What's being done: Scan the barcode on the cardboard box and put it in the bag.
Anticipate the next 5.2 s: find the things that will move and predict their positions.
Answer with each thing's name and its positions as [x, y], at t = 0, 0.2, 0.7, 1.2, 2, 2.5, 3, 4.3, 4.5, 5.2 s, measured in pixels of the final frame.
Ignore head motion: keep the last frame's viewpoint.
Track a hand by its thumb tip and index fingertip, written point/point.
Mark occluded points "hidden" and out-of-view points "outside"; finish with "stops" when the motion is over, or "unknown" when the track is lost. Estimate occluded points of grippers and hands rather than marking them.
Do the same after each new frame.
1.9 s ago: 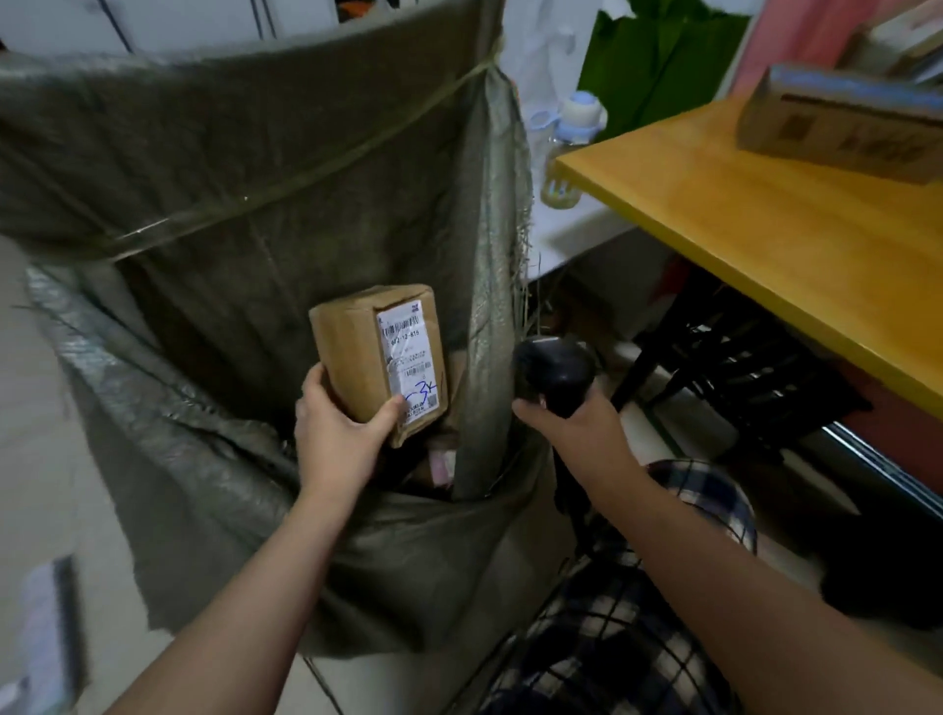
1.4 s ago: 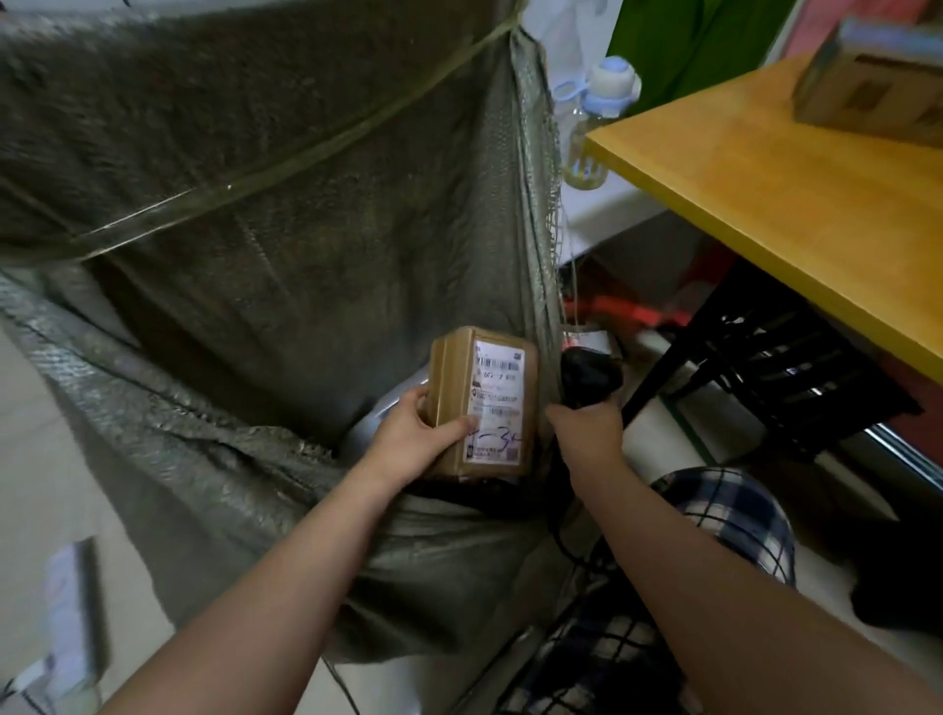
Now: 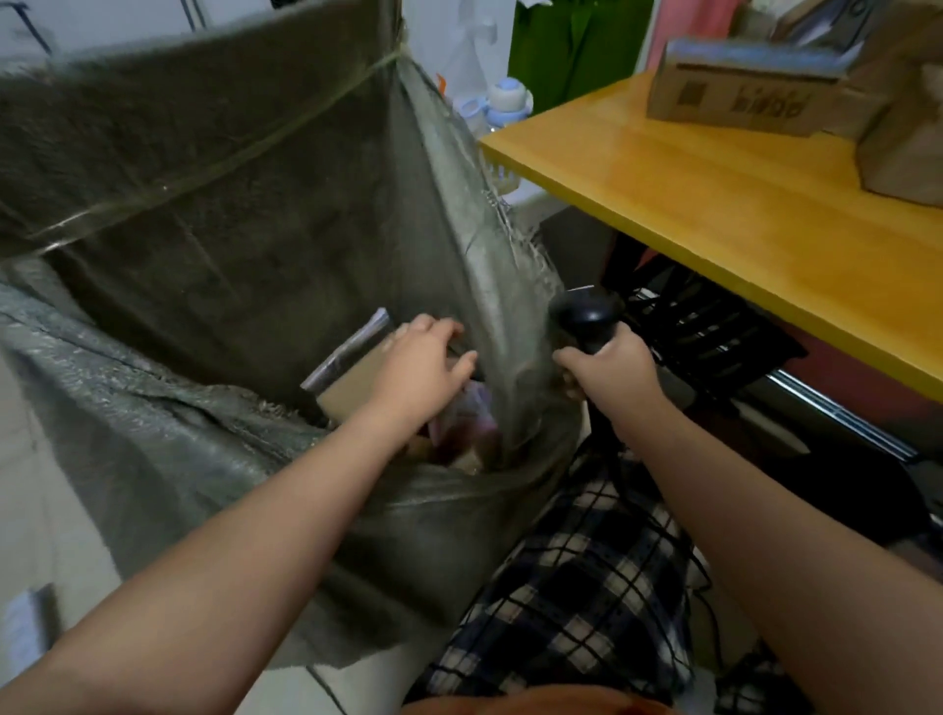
black handheld barcode scanner: [588, 321] [694, 296] outside outside outside outside outside outside outside [599, 303]
small taped cardboard box with pale yellow label: hidden hidden outside outside outside outside outside outside outside [465, 237]
left hand: [472, 352]/[457, 330] [570, 293]/[560, 272] outside outside outside outside outside [938, 218]/outside outside [454, 329]/[401, 256]
right hand: [550, 348]/[574, 332] [658, 314]/[679, 306] outside outside outside outside outside outside outside [569, 333]/[581, 329]

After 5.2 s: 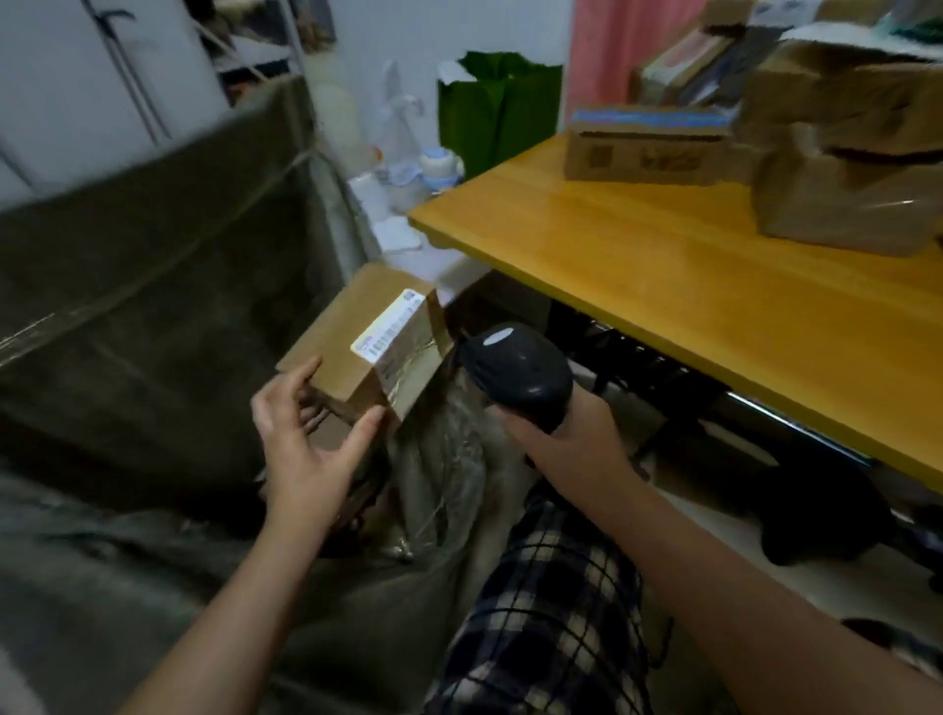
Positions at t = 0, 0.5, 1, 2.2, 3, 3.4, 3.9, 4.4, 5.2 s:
black handheld barcode scanner: [522, 377] [411, 412] [476, 382] outside outside outside outside outside outside
small taped cardboard box with pale yellow label: [368, 345] [314, 423] [378, 445] hidden hidden hidden hidden hidden hidden
long narrow cardboard box: [881, 103] [881, 103] [881, 103] [881, 103] [931, 123] [942, 158] [865, 276] [869, 307] outside
left hand: [383, 417]/[322, 354] [322, 445]/[274, 424] [394, 447]/[362, 421] [912, 327]/[915, 278] [917, 145]/outside [905, 191]/[896, 90] [853, 183]/[817, 193] [782, 298]/[844, 228] [907, 329]/[891, 257]
right hand: [495, 410]/[508, 403] [369, 449]/[413, 406] [448, 423]/[468, 384] outside outside outside outside outside outside

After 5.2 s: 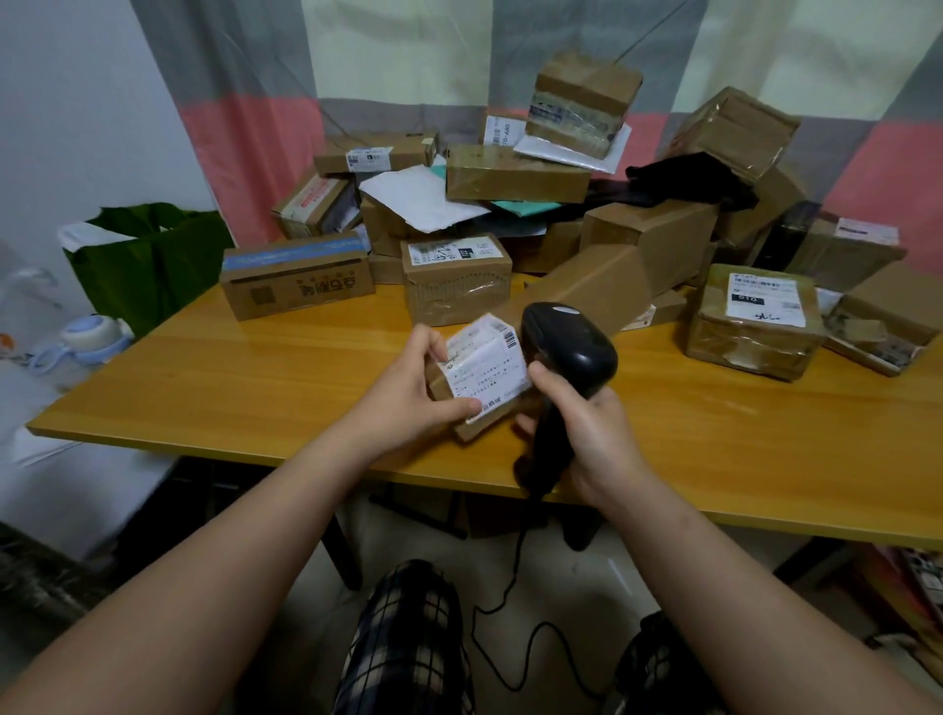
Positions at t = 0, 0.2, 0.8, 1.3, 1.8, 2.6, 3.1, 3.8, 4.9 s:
black handheld barcode scanner: [569, 354] [580, 348] [560, 352] [545, 367] [597, 406] [90, 619] outside [105, 657] [501, 305]
long narrow cardboard box: [542, 333] [511, 362] [505, 364] [451, 338] [458, 358] outside outside outside hidden
left hand: [477, 403]/[448, 355] [439, 405]/[427, 309] [429, 399]/[429, 350] [403, 370]/[376, 322] [414, 381]/[383, 331] outside outside outside/[20, 713] [373, 346]/[361, 308]
right hand: [527, 369]/[534, 354] [537, 367]/[561, 345] [527, 370]/[539, 362] [513, 390]/[518, 392] [557, 432]/[563, 441] [59, 670]/[106, 700] outside [85, 700]/[121, 705] [471, 328]/[487, 343]

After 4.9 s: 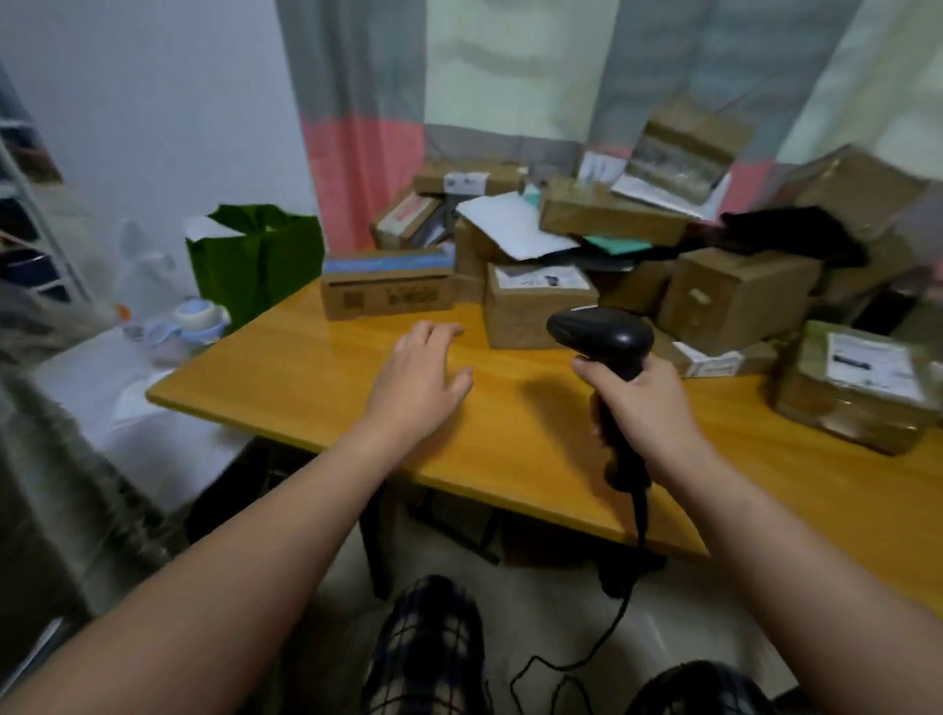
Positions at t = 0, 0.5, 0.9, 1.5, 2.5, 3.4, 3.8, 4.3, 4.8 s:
black handheld barcode scanner: [606, 339] [677, 212] [714, 179] [714, 148] [689, 328] [733, 332] [750, 332] [721, 332] [691, 276]
small cardboard box with 070 label: [688, 149] [688, 149] [688, 149] [660, 198] [620, 373] [599, 351] [583, 345] [576, 346] [568, 359]
white padded mailer with 0663 label: [670, 199] [670, 199] [670, 199] [638, 212] [591, 403] [620, 383] stops
flat taped cardboard box: [611, 214] [611, 214] [610, 207] [605, 218] [562, 413] [569, 448] stops
teal plastic mailer: [619, 245] [619, 245] [614, 237] [604, 242] [535, 452] [517, 458] stops
plain white flat envelope: [516, 226] [516, 226] [503, 202] [501, 170] [453, 333] [451, 406] stops
left hand: [468, 362]/[459, 325] [554, 192]/[490, 203] [579, 185]/[536, 199] [579, 170]/[541, 172] [514, 339]/[466, 336] [551, 329]/[537, 299] [513, 309]/[519, 320] [569, 374]/[532, 298] [596, 378]/[564, 259]
right hand: [572, 358]/[585, 375] [648, 227]/[661, 226] [688, 192]/[704, 192] [694, 154]/[695, 164] [651, 344]/[661, 346] [690, 329]/[692, 328] [700, 336]/[706, 320] [671, 343]/[674, 323] [644, 285]/[644, 277]

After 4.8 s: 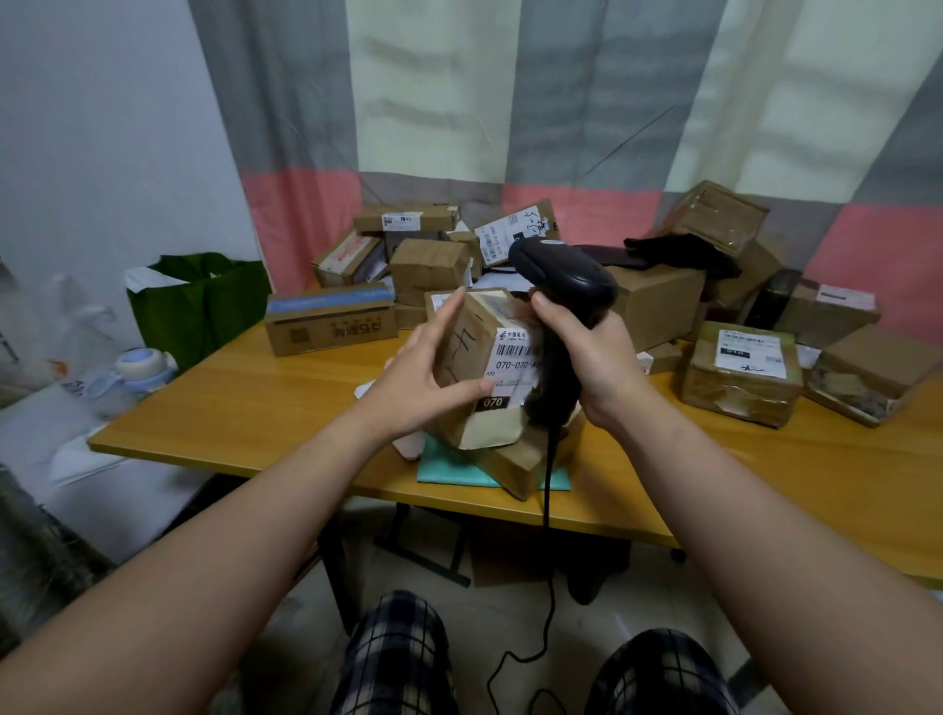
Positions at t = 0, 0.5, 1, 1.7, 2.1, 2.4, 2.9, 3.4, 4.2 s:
black handheld barcode scanner: [566, 289] [578, 353] [571, 354] [474, 399] [206, 609] [138, 668] [217, 614] [262, 588] [265, 591]
small cardboard box with 070 label: [488, 369] [470, 354] [470, 351] [384, 411] outside outside outside outside outside
left hand: [502, 379]/[468, 282] [463, 348]/[439, 292] [465, 345]/[444, 295] [397, 423]/[335, 336] outside outside outside outside/[14, 679] outside/[41, 709]
right hand: [530, 299]/[531, 292] [546, 377]/[554, 387] [542, 376]/[546, 391] [440, 435]/[440, 411] [170, 675]/[193, 633] outside/[136, 677] [195, 678]/[224, 628] [241, 657]/[221, 640] [241, 639]/[240, 636]

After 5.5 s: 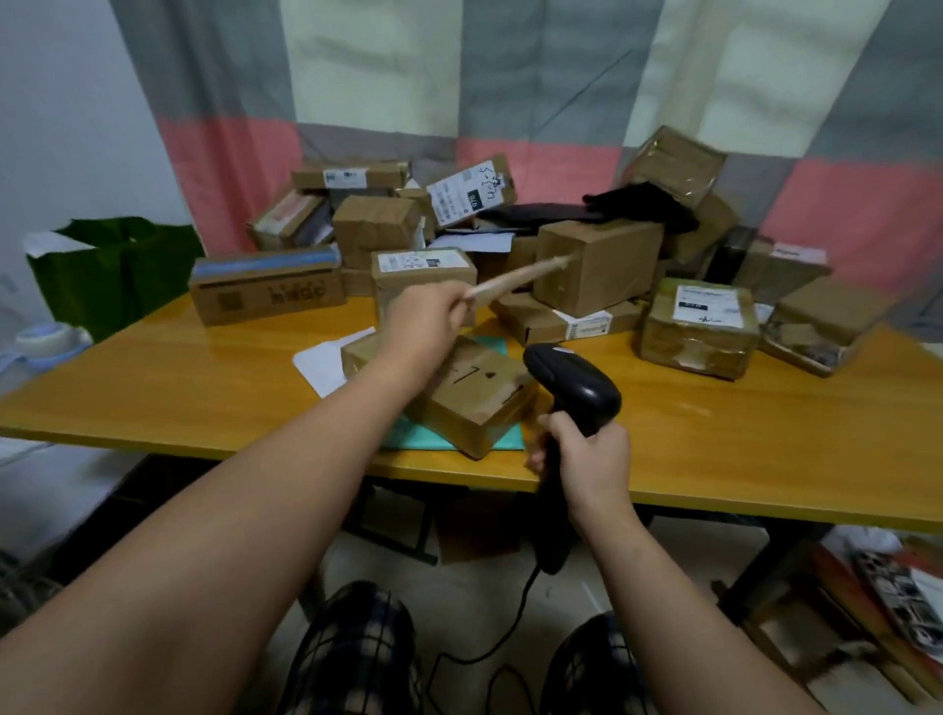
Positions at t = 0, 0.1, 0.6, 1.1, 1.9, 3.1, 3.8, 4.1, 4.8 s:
black handheld barcode scanner: [575, 389] [574, 392] [535, 373] [528, 353] [504, 357] [405, 411] outside outside [184, 543]
white padded mailer with 0663 label: [513, 279] [483, 259] [426, 361] [412, 320] [381, 419] [289, 368] outside outside outside
left hand: [464, 295]/[474, 296] [426, 270]/[434, 270] [356, 401]/[336, 379] [367, 385]/[344, 357] [337, 384]/[337, 379] [266, 386]/[262, 380] outside outside [23, 576]/[18, 547]
right hand: [543, 419]/[541, 419] [539, 420]/[539, 416] [490, 413]/[501, 385] [482, 394]/[497, 361] [483, 414]/[486, 364] [375, 454]/[403, 476] outside outside [157, 592]/[169, 566]

